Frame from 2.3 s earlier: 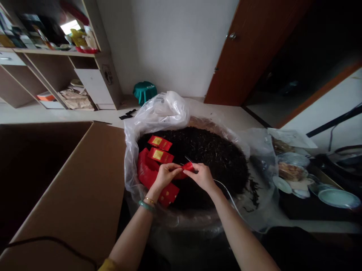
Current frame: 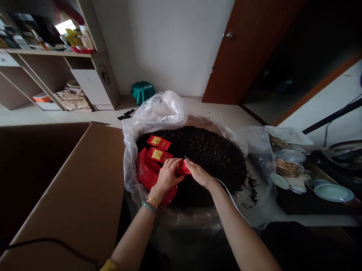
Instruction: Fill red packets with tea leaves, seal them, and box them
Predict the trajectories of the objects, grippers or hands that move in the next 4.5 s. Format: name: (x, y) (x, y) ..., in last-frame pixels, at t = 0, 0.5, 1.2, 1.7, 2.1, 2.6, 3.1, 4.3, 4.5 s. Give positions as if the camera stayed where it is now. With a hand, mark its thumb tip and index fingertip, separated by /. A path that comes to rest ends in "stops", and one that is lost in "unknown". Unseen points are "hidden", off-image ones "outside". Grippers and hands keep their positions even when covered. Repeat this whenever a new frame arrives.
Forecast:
red tea packet: (182, 168) (182, 168) (178, 165) (175, 164) (176, 164) (175, 164) (172, 166) (175, 166) (176, 165)
left hand: (182, 173)/(183, 160) (183, 173)/(183, 162) (180, 170)/(178, 161) (178, 168)/(175, 159) (178, 168)/(174, 160) (178, 168)/(174, 159) (177, 168)/(173, 159) (176, 169)/(176, 155) (176, 170)/(177, 155)
right hand: (185, 159)/(176, 166) (186, 157)/(179, 169) (187, 199)/(180, 179) (192, 177)/(189, 174) (181, 159)/(179, 156) (180, 159)/(171, 157) (186, 191)/(180, 176) (181, 163)/(174, 159) (182, 161)/(175, 160)

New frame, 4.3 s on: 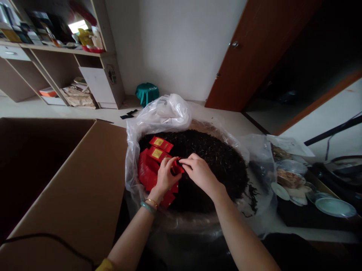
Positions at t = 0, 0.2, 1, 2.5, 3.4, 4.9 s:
red tea packet: (177, 168) (177, 167) (176, 167) (175, 168) (174, 169) (178, 178)
left hand: (177, 171)/(178, 158) (178, 172)/(179, 157) (179, 170)/(175, 156) (180, 173)/(175, 164) (181, 171)/(176, 165) (186, 175)/(179, 165)
right hand: (184, 165)/(176, 162) (184, 164)/(177, 163) (181, 162)/(178, 161) (175, 173)/(176, 173) (175, 169)/(176, 171) (178, 169)/(175, 165)

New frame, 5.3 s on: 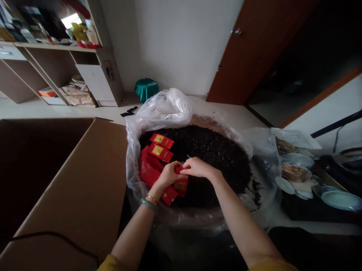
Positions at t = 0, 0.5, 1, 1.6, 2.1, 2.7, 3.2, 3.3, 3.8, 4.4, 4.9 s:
red tea packet: (180, 181) (177, 172) (177, 171) (177, 171) (177, 174) (176, 175) (176, 175) (176, 175) (177, 175) (177, 172) (175, 140)
black handheld heat sealer: hidden hidden (191, 165) (195, 156) (183, 161) (180, 162) (180, 162) (179, 162) (182, 159) (188, 166) (188, 166)
left hand: (188, 176)/(184, 167) (179, 161)/(178, 165) (185, 168)/(182, 164) (185, 169)/(183, 166) (186, 170)/(183, 169) (180, 162)/(178, 160) (179, 162)/(178, 160) (180, 162)/(178, 160) (183, 165)/(177, 154) (174, 157)/(176, 161) (160, 159)/(156, 146)
right hand: (180, 173)/(185, 175) (179, 159)/(181, 159) (185, 155)/(183, 151) (195, 159)/(195, 151) (184, 165)/(178, 158) (182, 166)/(177, 159) (180, 166)/(176, 159) (180, 165)/(176, 160) (182, 164)/(181, 153) (184, 158)/(182, 155) (188, 136)/(188, 138)

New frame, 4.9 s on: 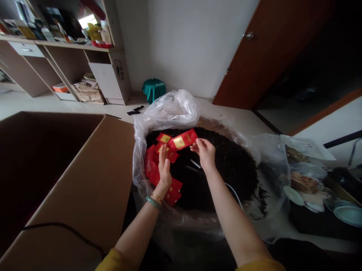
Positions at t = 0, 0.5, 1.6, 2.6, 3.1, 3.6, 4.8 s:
red tea packet: (183, 140) (172, 133) stops
red tea packet: (173, 190) (176, 187) (186, 169) (186, 170) (193, 165) (192, 170) (195, 174)
left hand: (167, 158)/(163, 145) (168, 160)/(161, 147) (191, 166)/(190, 166) (191, 167)/(190, 167) (187, 163)/(187, 162) (184, 159)/(184, 157) (192, 179)/(194, 166)
right hand: (196, 138)/(195, 140) (180, 180)/(180, 180) (190, 164)/(186, 155) (190, 162)/(190, 166) (197, 164)/(198, 169) (192, 166)/(187, 168) (197, 162)/(187, 171)

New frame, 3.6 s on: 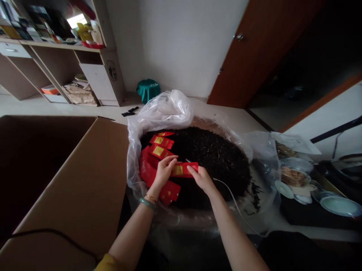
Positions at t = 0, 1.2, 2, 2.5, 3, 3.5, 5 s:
left hand: (178, 159)/(178, 157) (187, 179)/(189, 166) (184, 175)/(186, 164) (183, 171)/(183, 161) (182, 171)/(181, 161) (182, 171)/(179, 159) (182, 170)/(179, 158)
right hand: (186, 166)/(182, 168) (191, 161)/(182, 171) (192, 163)/(187, 169) (183, 200)/(176, 177) (185, 195)/(178, 180) (198, 166)/(195, 160) (186, 160)/(181, 158)

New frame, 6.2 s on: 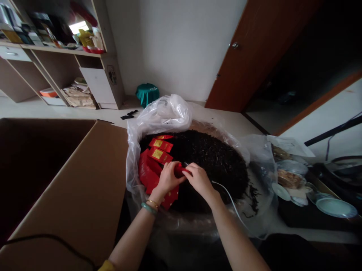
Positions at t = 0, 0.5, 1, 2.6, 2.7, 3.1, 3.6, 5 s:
red tea packet: (180, 171) (182, 173) (181, 170) (179, 183) (179, 184) (179, 184) (180, 184) (177, 176)
black handheld heat sealer: hidden hidden hidden (186, 170) (185, 169) (186, 170) (188, 170) (191, 160)
left hand: (183, 175)/(181, 164) (183, 167)/(182, 166) (186, 173)/(183, 165) (188, 179)/(184, 173) unknown
right hand: (184, 170)/(183, 174) (188, 165)/(187, 163) (186, 162)/(184, 163) (186, 175)/(184, 168) (185, 174)/(183, 168) (186, 174)/(183, 167) (189, 174)/(186, 169) (189, 164)/(190, 156)

